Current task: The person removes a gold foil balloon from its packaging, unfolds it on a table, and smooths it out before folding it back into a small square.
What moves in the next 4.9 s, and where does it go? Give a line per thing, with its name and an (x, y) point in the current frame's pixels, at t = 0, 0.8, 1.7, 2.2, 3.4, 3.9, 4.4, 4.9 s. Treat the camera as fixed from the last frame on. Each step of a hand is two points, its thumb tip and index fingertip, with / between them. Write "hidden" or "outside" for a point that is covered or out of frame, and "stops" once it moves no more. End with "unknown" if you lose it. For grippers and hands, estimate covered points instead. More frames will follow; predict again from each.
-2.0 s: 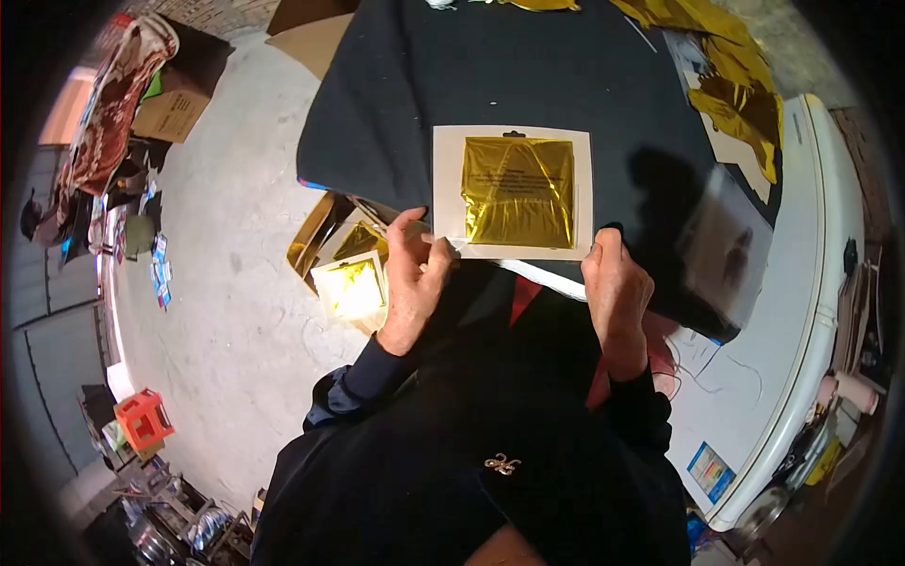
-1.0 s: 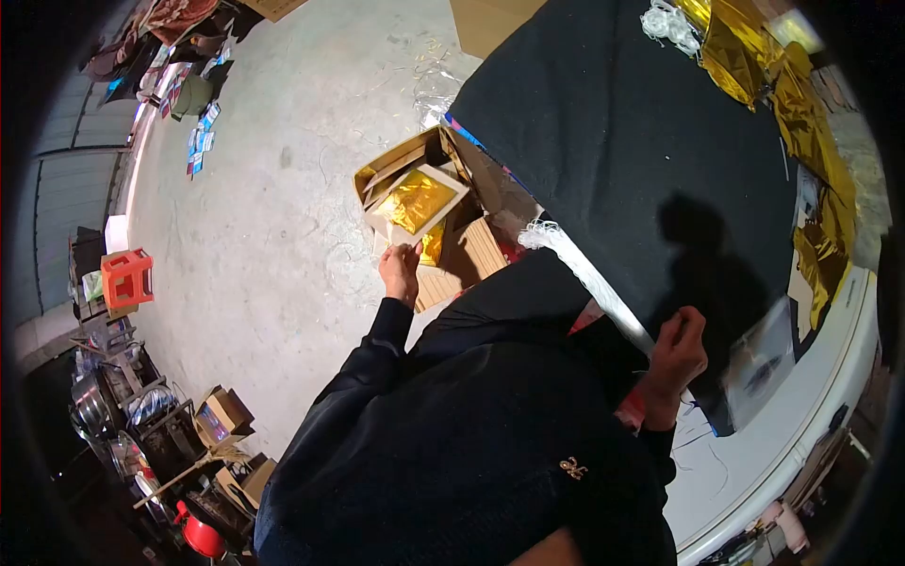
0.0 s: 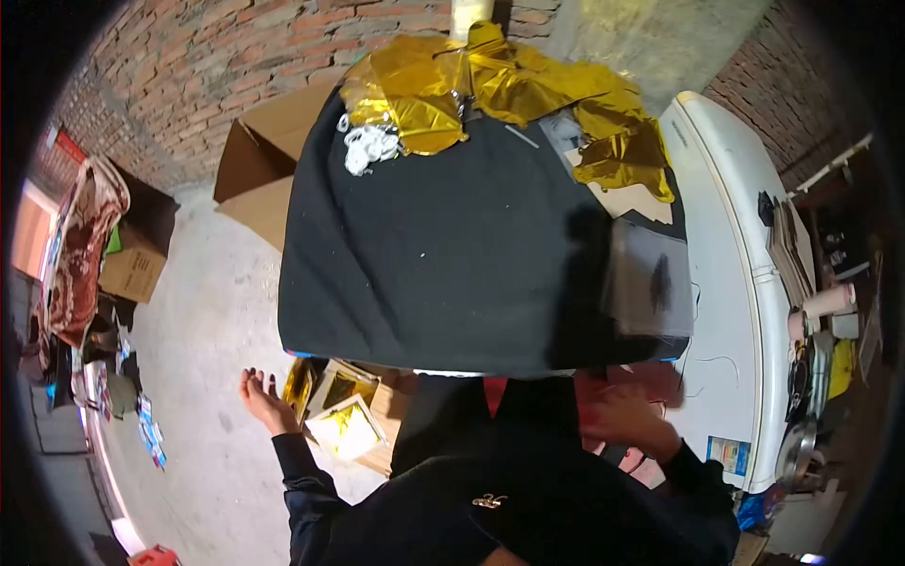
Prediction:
gold foil balloon with triangular hole: (516, 85) (516, 85) (516, 87) (515, 89) (509, 83) (518, 69) (643, 1) (519, 143)
left hand: (249, 378)/(245, 370) (656, 420)/(668, 375) (493, 127)/(495, 105) (496, 131)/(500, 106) (513, 131)/(505, 99) (532, 107)/(520, 96) (545, 104)/(529, 79) (494, 172)/(489, 157)
right hand: (578, 421)/(572, 405) (531, 151)/(531, 125) (527, 132)/(523, 125) (519, 128)/(521, 122) (526, 96)/(528, 106) (535, 61)/(537, 63) unknown

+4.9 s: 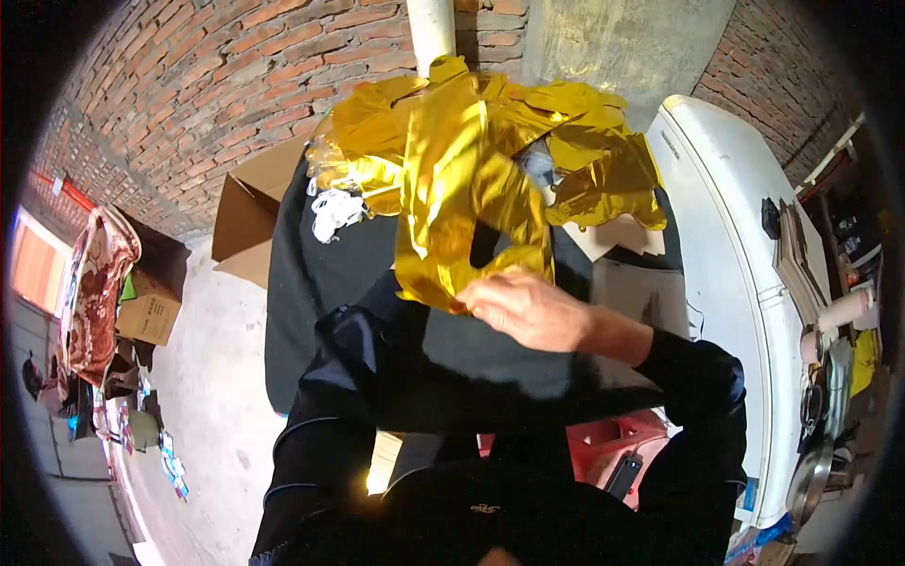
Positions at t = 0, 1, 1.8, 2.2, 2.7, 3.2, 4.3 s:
gold foil balloon with triangular hole: (460, 205) (446, 341) (465, 335) (445, 332) (426, 313) (449, 318) (496, 329)
curved gold foil balloon: (605, 177) (605, 177) (605, 177) (605, 177) (605, 177) (605, 177) (586, 188)
left hand: (460, 224)/(455, 208) (360, 290)/(351, 267) (431, 337)/(426, 293) (427, 339)/(417, 293) (456, 365)/(461, 317) (465, 363)/(470, 313) (547, 246)/(547, 209)
right hand: (478, 315)/(466, 306) (513, 290)/(518, 272) (536, 254)/(548, 238) (518, 207)/(511, 197) (418, 208)/(406, 196) (464, 186)/(463, 169) (615, 193)/(613, 178)

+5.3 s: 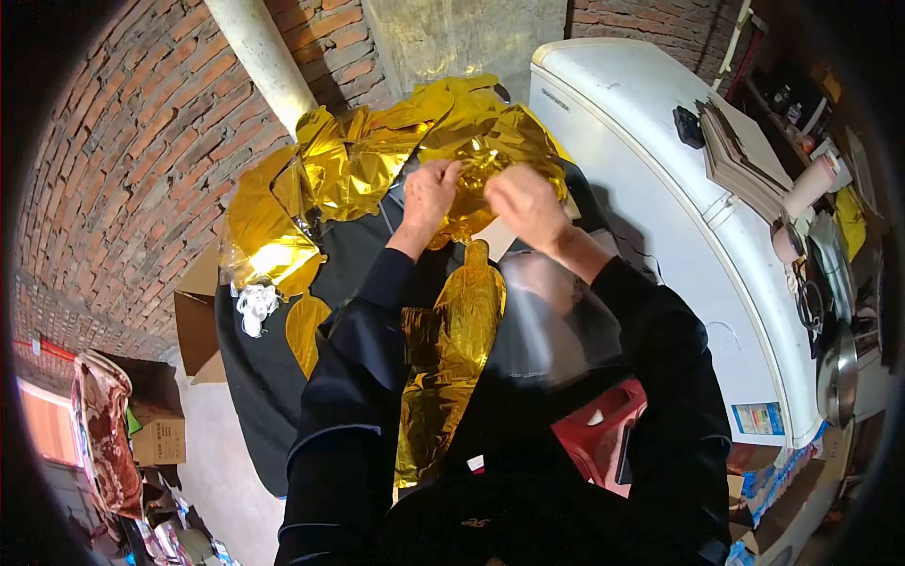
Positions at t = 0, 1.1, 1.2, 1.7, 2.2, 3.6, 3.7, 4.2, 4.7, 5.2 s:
curved gold foil balloon: (478, 184) (254, 157) (283, 204) (319, 295) (322, 295) (333, 280) (326, 284) (256, 401) (248, 393) (290, 409)
stack of gold foil balloons: hidden (485, 183) (485, 183) (501, 186) (502, 177) (455, 136) (445, 135) (461, 153) stops
left hand: (459, 163)/(452, 164) (151, 238)/(168, 238) (178, 278)/(193, 276) (338, 375)/(338, 364) (340, 371)/(337, 363) (339, 368)/(337, 360) (337, 367)/(334, 358) (286, 367)/(280, 356) (183, 321)/(181, 306) (329, 472)/(323, 467)
right hand: (491, 202)/(489, 188) (481, 177)/(481, 167) (480, 176)/(481, 162) (468, 176)/(496, 158) (512, 141)/(515, 136) (419, 140)/(426, 110) (414, 147)/(416, 111) (312, 379)/(240, 330) (330, 275)/(324, 250) (410, 267)/(390, 265)

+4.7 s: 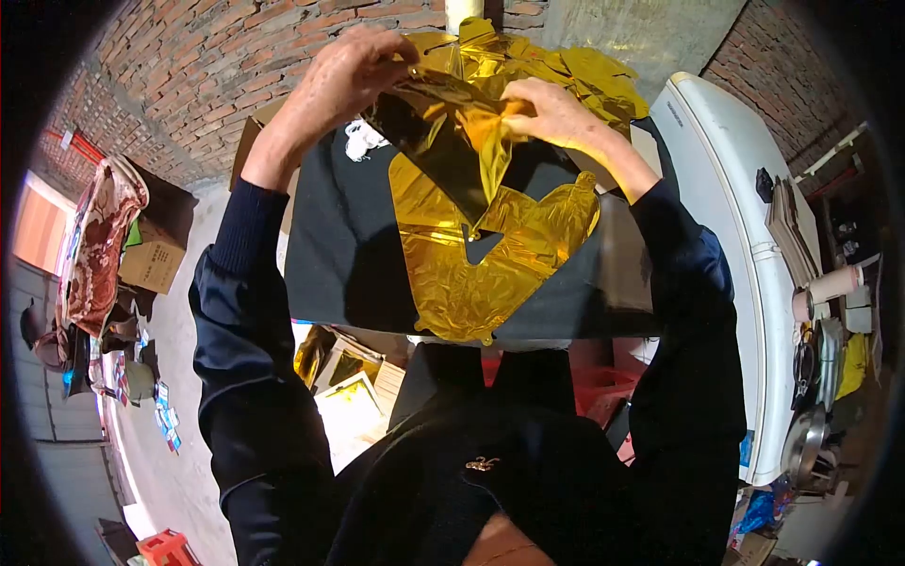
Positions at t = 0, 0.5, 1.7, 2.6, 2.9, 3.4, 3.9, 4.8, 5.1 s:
curved gold foil balloon: (452, 134) (473, 170) (476, 249) (487, 241) (485, 238) (481, 243) (471, 244) stops
left hand: (394, 64)/(404, 52) (429, 270)/(433, 258) (454, 228)/(461, 208) (493, 246)/(496, 211) (498, 245)/(501, 207) (499, 247)/(506, 209) (498, 237)/(499, 195) (440, 147)/(423, 120) (444, 145)/(423, 120)
right hand: (507, 120)/(509, 101) (558, 153)/(550, 140) (550, 204)/(542, 199) (549, 210)/(540, 203) (554, 214)/(546, 209) (503, 190)/(506, 162) (443, 132)/(435, 124) (438, 111)/(455, 119) (446, 99)/(450, 91)

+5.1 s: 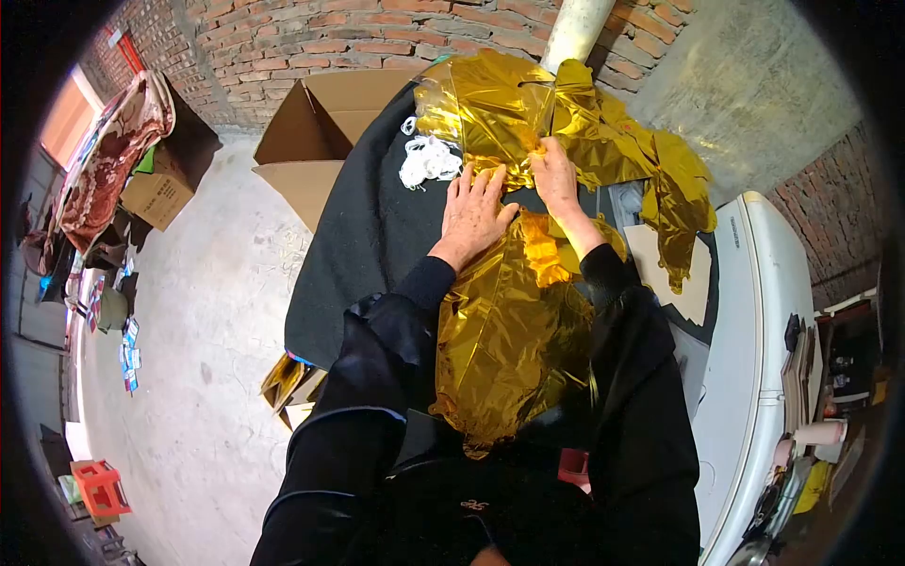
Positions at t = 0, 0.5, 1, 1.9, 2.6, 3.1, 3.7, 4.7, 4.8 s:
large gold foil balloon: (498, 113) (487, 116) (484, 113) (488, 113) (552, 18) (630, 43) (761, 260) (733, 346) (748, 365)
left hand: (515, 206)/(500, 167) (515, 208)/(504, 176) (512, 207)/(494, 176) (511, 205)/(492, 166) (510, 205)/(491, 172) (513, 201)/(493, 155) (689, 84)/outside (618, 64)/(620, 47) (657, 150)/(658, 112)
right hand: (532, 152)/(540, 145) (535, 131)/(539, 109) (509, 185)/(508, 177) (502, 181)/(528, 173) outside unknown

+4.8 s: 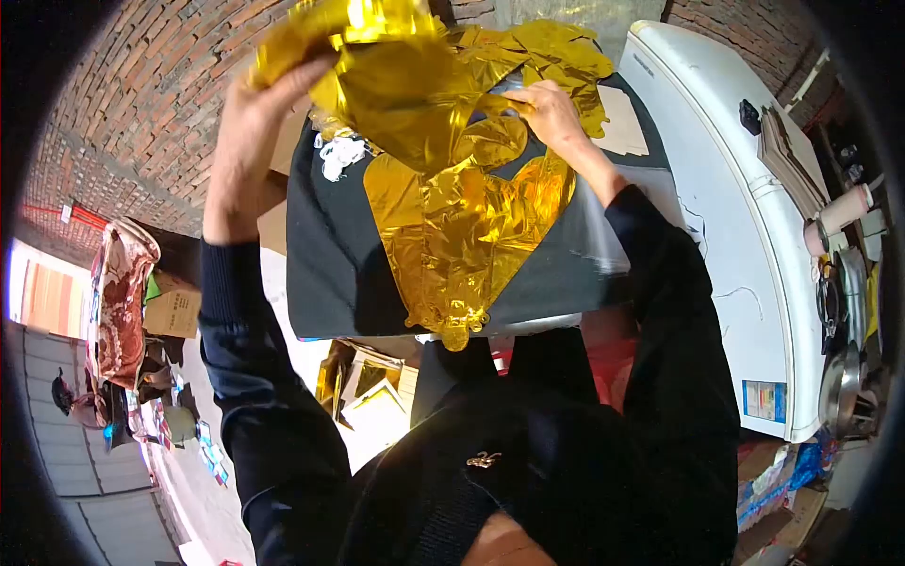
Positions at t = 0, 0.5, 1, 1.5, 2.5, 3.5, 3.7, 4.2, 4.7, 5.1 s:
curved gold foil balloon: (455, 248) (455, 248) (455, 248) (455, 248) (455, 248) (465, 346) (465, 344) (503, 156) (513, 149) (512, 148)
large gold foil balloon: (396, 85) (460, 218) (456, 220) (456, 221) (443, 236) (441, 228) (438, 228) (444, 225) (456, 220) (460, 224)
left hand: (316, 62)/(326, 41) (416, 319)/(434, 288) (431, 313)/(435, 298) (426, 303)/(430, 293) (426, 318)/(433, 281) (421, 318)/(432, 275) (421, 316)/(432, 274) (423, 318)/(431, 282) (436, 339)/(429, 279) (467, 247)/(465, 213)
right hand: (514, 106)/(508, 99) (518, 145)/(505, 136) (522, 150)/(518, 146) (527, 156)/(526, 153) (498, 315)/(479, 292) (463, 310)/(448, 290) (446, 313)/(432, 297) (444, 346)/(440, 320) (473, 336)/(469, 306) (488, 305)/(491, 271)

